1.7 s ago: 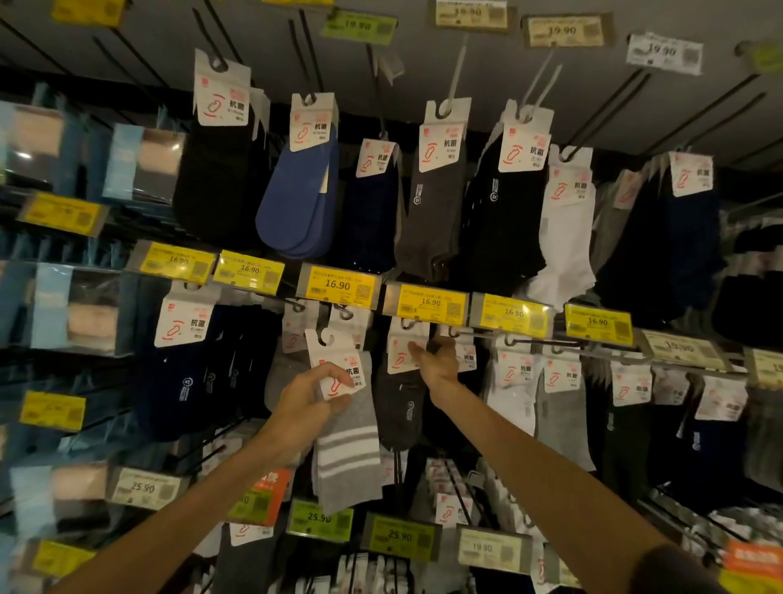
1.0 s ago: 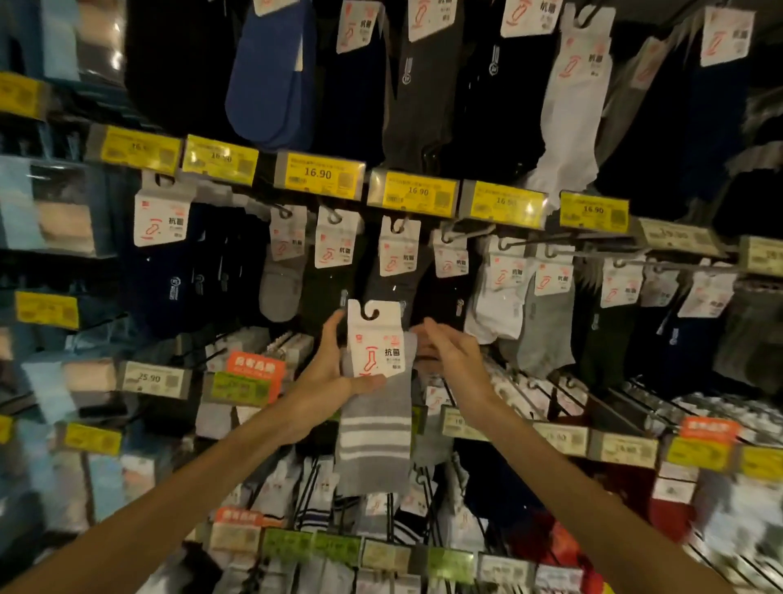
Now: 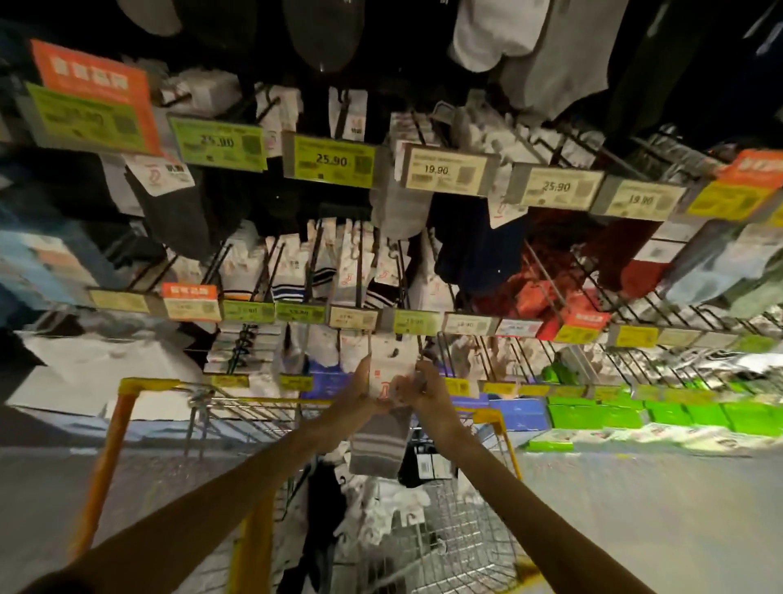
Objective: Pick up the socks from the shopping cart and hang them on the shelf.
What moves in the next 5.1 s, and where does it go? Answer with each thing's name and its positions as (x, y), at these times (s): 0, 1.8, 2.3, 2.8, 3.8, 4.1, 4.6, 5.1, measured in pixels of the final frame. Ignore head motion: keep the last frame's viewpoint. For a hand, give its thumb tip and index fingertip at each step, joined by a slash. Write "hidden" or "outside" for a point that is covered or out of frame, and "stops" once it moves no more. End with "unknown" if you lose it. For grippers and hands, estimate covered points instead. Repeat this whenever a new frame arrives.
gray socks with white stripes: (385, 407) (355, 352) (357, 314) (359, 281) (359, 281) hidden hidden hidden
plain gray socks: hidden hidden hidden hidden hidden (380, 553) (350, 584) (341, 584)
left hand: (396, 410)/(385, 360) (344, 339)/(350, 341) unknown
right hand: (409, 391)/(407, 375) (361, 329)/(364, 335) unknown

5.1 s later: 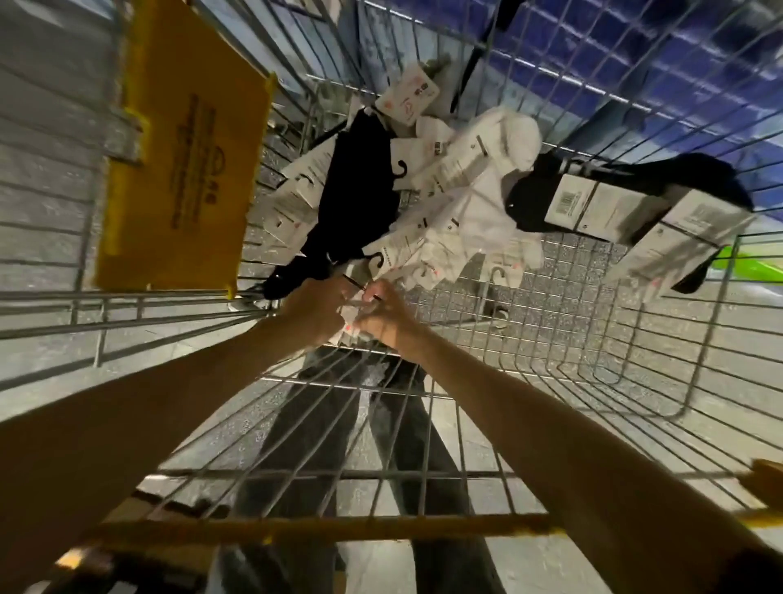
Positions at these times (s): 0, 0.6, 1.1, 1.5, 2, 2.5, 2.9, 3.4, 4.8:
plain gray socks: (357, 316) (381, 300) (343, 286) (337, 278) (343, 272) (351, 258) (322, 267) (270, 235) (300, 184)
white ankle socks: (447, 227) (447, 227) (447, 227) (455, 214) (431, 297) (380, 300) (340, 294) (307, 284) (373, 229)
white ankle socks: hidden hidden hidden hidden (448, 205) (448, 205) (448, 205) (434, 226) (587, 197)
left hand: (331, 311)/(346, 293) (380, 308)/(384, 275) (347, 255)/(343, 237) (344, 258)/(327, 228) (348, 254)/(296, 163) (369, 256)/(404, 233) (368, 281)/(350, 241) (324, 261)/(328, 248) (371, 211)/(381, 186)
right hand: (361, 327)/(363, 299) (417, 284)/(406, 284) (446, 284)/(419, 228) (448, 262)/(421, 222) (451, 236)/(452, 257) (409, 210)/(406, 229) (393, 255)/(387, 256) (403, 267)/(386, 215) (566, 120)/(454, 149)

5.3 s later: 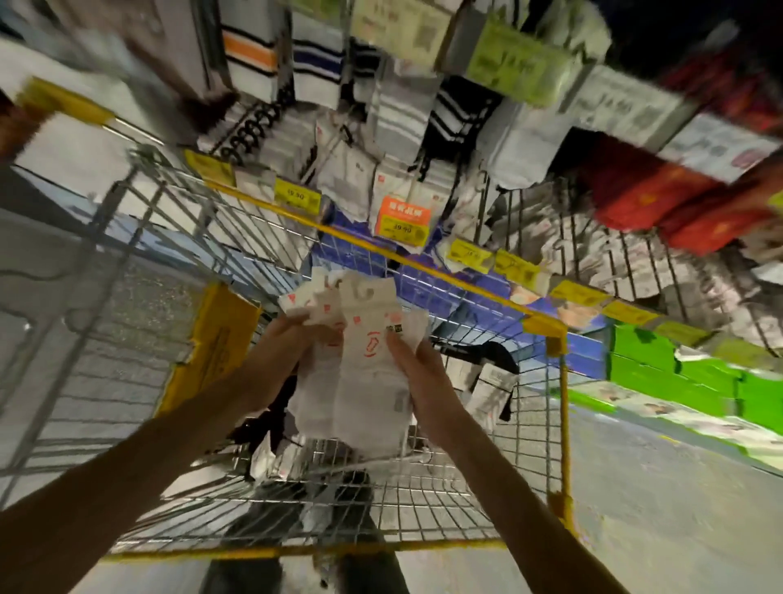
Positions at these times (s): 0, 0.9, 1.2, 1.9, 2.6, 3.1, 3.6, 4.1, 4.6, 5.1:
plain gray socks: (297, 321) outside hidden hidden hidden hidden hidden hidden hidden hidden
white ankle socks: (318, 374) (370, 171) hidden hidden hidden hidden hidden hidden hidden hidden
white ankle socks: (373, 371) (682, 197) hidden hidden hidden hidden hidden hidden hidden hidden
left hand: (338, 339)/(346, 325) outside unknown
right hand: (389, 337)/(379, 333) (676, 64)/outside unknown

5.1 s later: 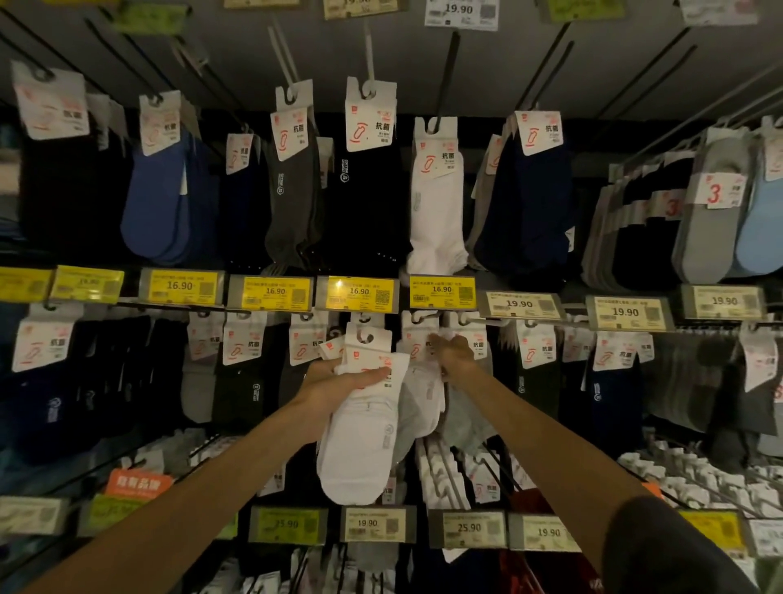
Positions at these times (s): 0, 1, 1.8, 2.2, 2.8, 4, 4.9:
plain gray socks: (330, 367) (371, 396) (373, 409) (377, 403) (356, 408) (351, 525) outside
white ankle socks: (361, 423) (410, 443) (432, 412) (436, 405) (427, 387) (424, 374) (424, 374)
white ankle socks: (420, 382) hidden hidden hidden (395, 383) stops
left hand: (388, 375)/(379, 368) (413, 371)/(416, 381) (405, 373)/(402, 375) (408, 365)/(407, 367) (362, 386)/(365, 380) (354, 487)/(331, 409) outside
right hand: (429, 334)/(439, 345) (416, 387)/(438, 364) (439, 354)/(452, 334) (439, 343)/(454, 321) (426, 337)/(444, 323) (416, 435)/(402, 441) outside

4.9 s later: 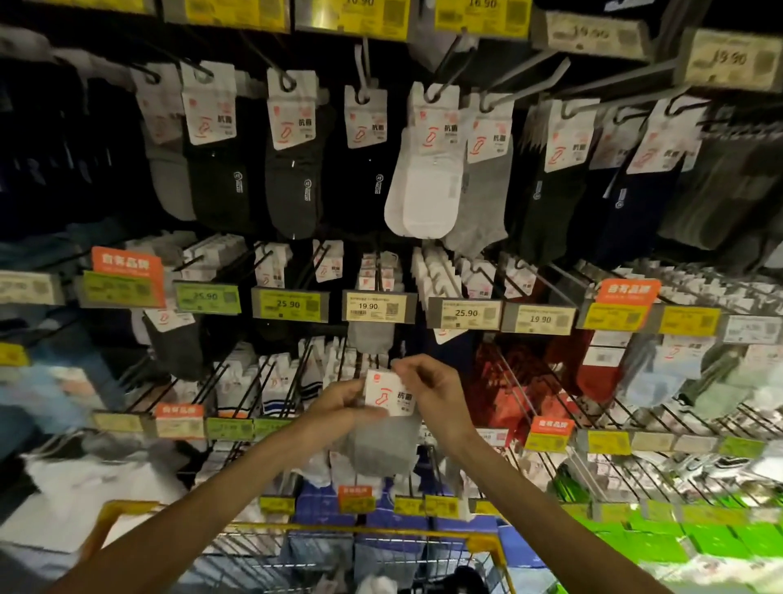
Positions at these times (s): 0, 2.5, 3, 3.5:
plain gray socks: (384, 426) hidden hidden (375, 281)

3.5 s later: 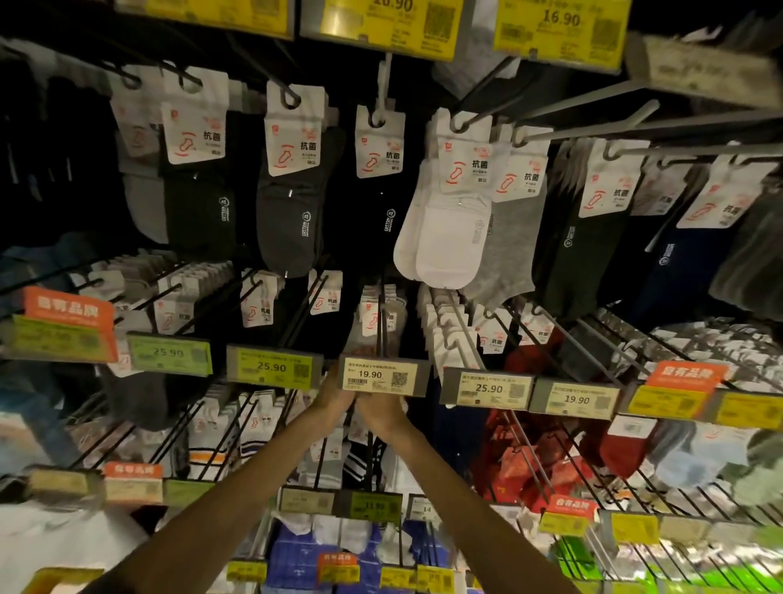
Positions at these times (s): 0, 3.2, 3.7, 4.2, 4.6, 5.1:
left hand: (361, 369)/(374, 379) outside unknown
right hand: (364, 397)/(353, 395) outside unknown

